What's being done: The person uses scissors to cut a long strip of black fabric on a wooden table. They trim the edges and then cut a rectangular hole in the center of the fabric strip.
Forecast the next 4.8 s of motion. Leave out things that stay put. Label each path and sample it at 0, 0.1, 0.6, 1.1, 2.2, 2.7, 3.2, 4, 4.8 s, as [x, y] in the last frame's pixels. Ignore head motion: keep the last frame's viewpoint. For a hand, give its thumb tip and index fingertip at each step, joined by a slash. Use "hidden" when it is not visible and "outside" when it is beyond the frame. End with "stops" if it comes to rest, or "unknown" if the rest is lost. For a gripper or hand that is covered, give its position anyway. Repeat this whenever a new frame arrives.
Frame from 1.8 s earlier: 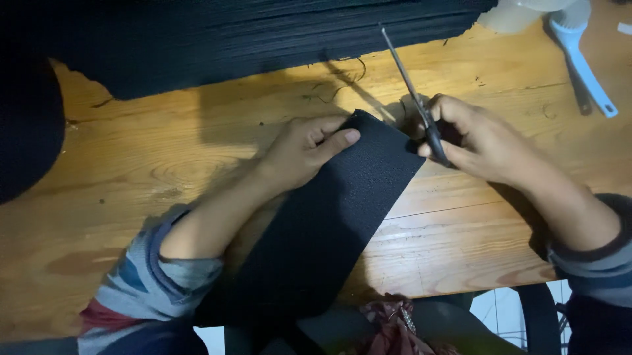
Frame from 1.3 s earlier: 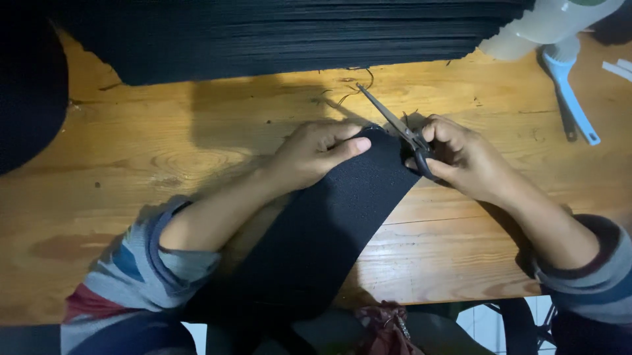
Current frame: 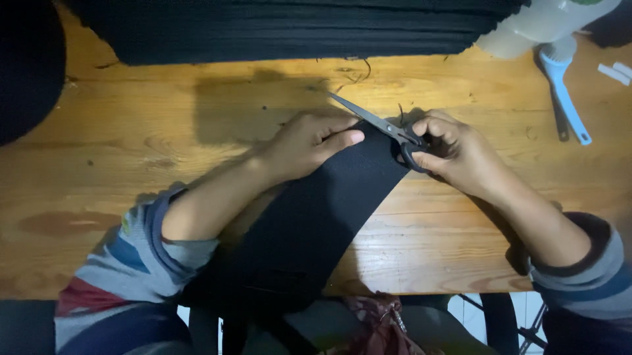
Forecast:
black-handled scissors: [391, 130] [390, 130] [404, 119] [458, 100] [435, 113] [422, 118] [398, 129] [414, 128] [417, 161]
long black fabric strip: [296, 225] [295, 224] [295, 221] [312, 208] [286, 207] [277, 211] [260, 235] [280, 228] [283, 233]
left hand: [361, 135]/[362, 135] [358, 136]/[355, 143] [348, 159]/[349, 121] [292, 216]/[301, 197] [253, 191]/[260, 176] [242, 198]/[247, 185] [346, 149]/[342, 106] [353, 142]/[334, 149] [354, 154]/[363, 154]
right hand: [409, 159]/[416, 136] [405, 157]/[413, 144] [420, 149]/[430, 142] [455, 133]/[467, 136] [436, 142]/[447, 144] [430, 150]/[448, 150] [411, 162]/[421, 153] [427, 169]/[428, 149] [451, 189]/[451, 181]

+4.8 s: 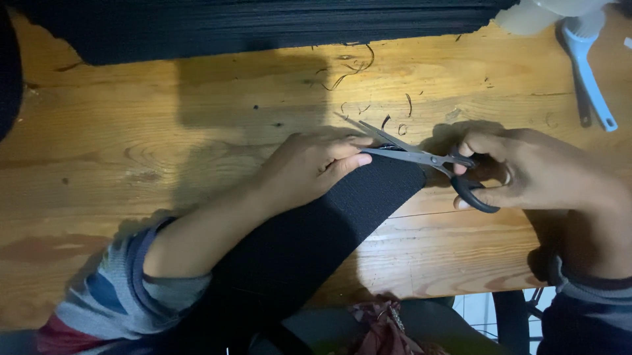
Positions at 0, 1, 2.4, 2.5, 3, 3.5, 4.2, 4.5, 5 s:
black-handled scissors: [431, 160] [425, 168] [418, 166] [418, 165] [417, 159] [434, 148] [440, 135] [439, 136] [438, 148]
left hand: [363, 161]/[371, 157] [358, 166]/[379, 151] [361, 164]/[375, 156] [355, 164]/[375, 155] [354, 165]/[371, 152] [367, 160]/[373, 149] [361, 158]/[372, 137] [363, 159]/[387, 129] [361, 163]/[364, 138]
right hand: [469, 191]/[469, 182] [472, 200]/[461, 183] [455, 199]/[461, 184] [454, 199]/[458, 178] [453, 189]/[465, 179] [460, 197]/[464, 164] [457, 186]/[467, 155] [458, 187]/[468, 155] [473, 185]/[466, 162]

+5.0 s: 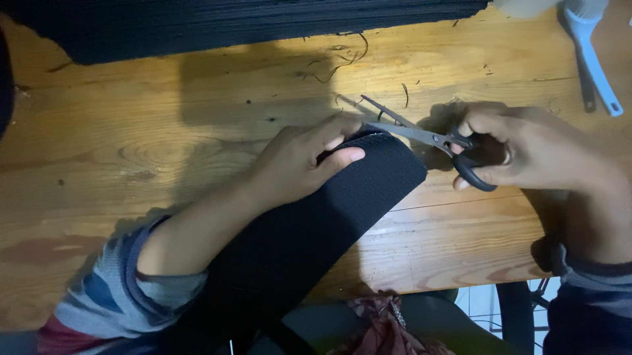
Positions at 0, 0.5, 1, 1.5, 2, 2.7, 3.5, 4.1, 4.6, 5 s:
black-handled scissors: [436, 139] [439, 148] [444, 122] [408, 147] [422, 131] [440, 91] [443, 130] [447, 115] [444, 118] [441, 121]
long black fabric strip: [291, 244] [290, 244] [294, 239] [301, 225] [301, 224] [305, 228] [304, 232] [307, 227] [305, 232] [304, 232]
left hand: [355, 157]/[358, 131] [356, 155]/[367, 131] [357, 142]/[360, 149] [349, 146]/[359, 136] [352, 136]/[361, 138] [354, 153]/[359, 116] [352, 157]/[363, 121] [354, 153]/[366, 116] [356, 150]/[364, 145] [356, 150]/[359, 146]
right hand: [472, 177]/[465, 153] [472, 201]/[470, 165] [461, 179]/[470, 147] [443, 174]/[456, 151] [456, 164]/[462, 143] [469, 129]/[485, 98] [471, 177]/[478, 147] [473, 158]/[480, 143] [469, 169]/[475, 145] [467, 171]/[477, 139]

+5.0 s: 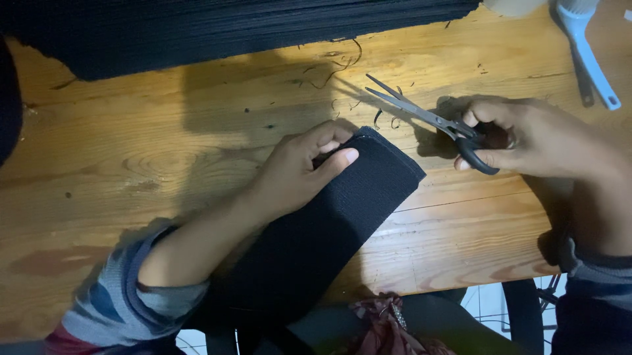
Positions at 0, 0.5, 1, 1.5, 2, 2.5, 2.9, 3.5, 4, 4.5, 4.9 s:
black-handled scissors: [437, 121] [437, 123] [420, 126] [417, 130] [414, 133] [412, 133] [414, 136] [414, 130] [428, 153] [428, 162] [425, 165]
long black fabric strip: [303, 237] [301, 237] [304, 236] [304, 238] [303, 239] [301, 237] [302, 237] [299, 242] [295, 250] stops
left hand: [352, 154]/[355, 150] [352, 153]/[355, 150] [351, 148]/[354, 146] [354, 143]/[352, 149] [352, 145]/[351, 147] [346, 142]/[340, 136] [352, 140]/[351, 145] [353, 144]/[364, 135] [351, 160]/[367, 139] [359, 170]/[374, 166] [363, 174]/[374, 171]
right hand: [465, 170]/[474, 138] [457, 168]/[466, 144] [416, 173]/[430, 147] [414, 174]/[430, 146] [412, 175]/[433, 146] [415, 175]/[431, 145] [418, 174]/[437, 143] [428, 176]/[436, 153] [471, 190]/[465, 163] [462, 209]/[467, 173] [466, 200]/[457, 177]

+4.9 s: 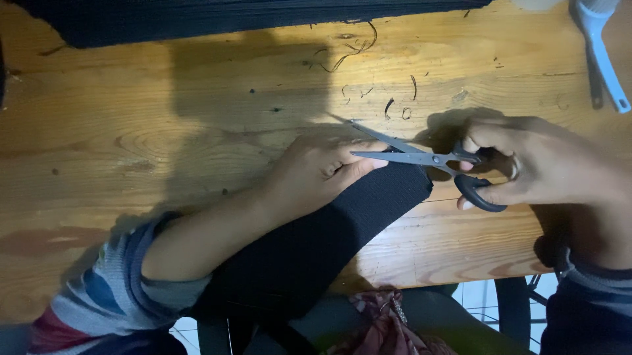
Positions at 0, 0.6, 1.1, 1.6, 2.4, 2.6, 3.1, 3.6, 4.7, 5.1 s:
black-handled scissors: [434, 159] [431, 160] [426, 159] [424, 161] [423, 161] [423, 160] [423, 159] [459, 111] [443, 104] [452, 100]
long black fabric strip: [301, 244] [300, 244] [299, 244] [299, 246] [300, 245] [300, 245] [300, 245] [304, 241] [313, 222] [314, 226]
left hand: [375, 165]/[386, 162] [377, 163]/[386, 160] [379, 162]/[384, 162] [383, 169]/[389, 167] [380, 167]/[369, 179] [379, 166]/[374, 175] [378, 165]/[377, 173] [376, 154]/[385, 152] [343, 109]/[339, 115] [352, 121]/[334, 126]
right hand: [474, 196]/[467, 173] [474, 195]/[464, 172] [461, 206]/[461, 181] [459, 205]/[462, 179] [453, 211]/[459, 181] [453, 209]/[460, 181] [451, 208]/[467, 176] [453, 161]/[462, 140] [415, 156]/[452, 135] [416, 152]/[453, 134]

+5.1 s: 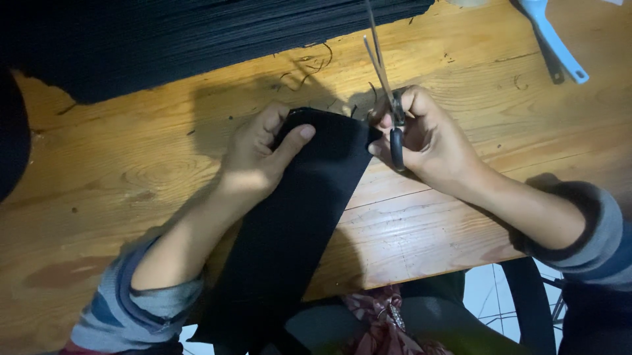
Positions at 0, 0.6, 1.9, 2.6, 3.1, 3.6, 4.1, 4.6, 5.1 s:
black-handled scissors: [389, 97] [377, 104] [374, 106] [376, 99] [372, 101] [399, 128] [405, 141] [401, 142] [399, 142]
long black fabric strip: [286, 225] [286, 224] [285, 224] [284, 218] [278, 221] [258, 213] [242, 221] stops
left hand: [308, 129]/[294, 135] [310, 130]/[309, 128] [319, 138]/[323, 129] [322, 137]/[338, 124] [320, 152]/[334, 139] [295, 141]/[301, 132] [279, 142]/[283, 135] [283, 145]/[285, 143] [281, 147]/[286, 144]
right hand: [370, 147]/[396, 126] [375, 142]/[403, 126] [370, 145]/[395, 126] [369, 144]/[396, 123] [375, 146]/[389, 126] [415, 176]/[420, 150] [423, 187]/[425, 163] [418, 186]/[422, 163] [420, 186]/[431, 162]

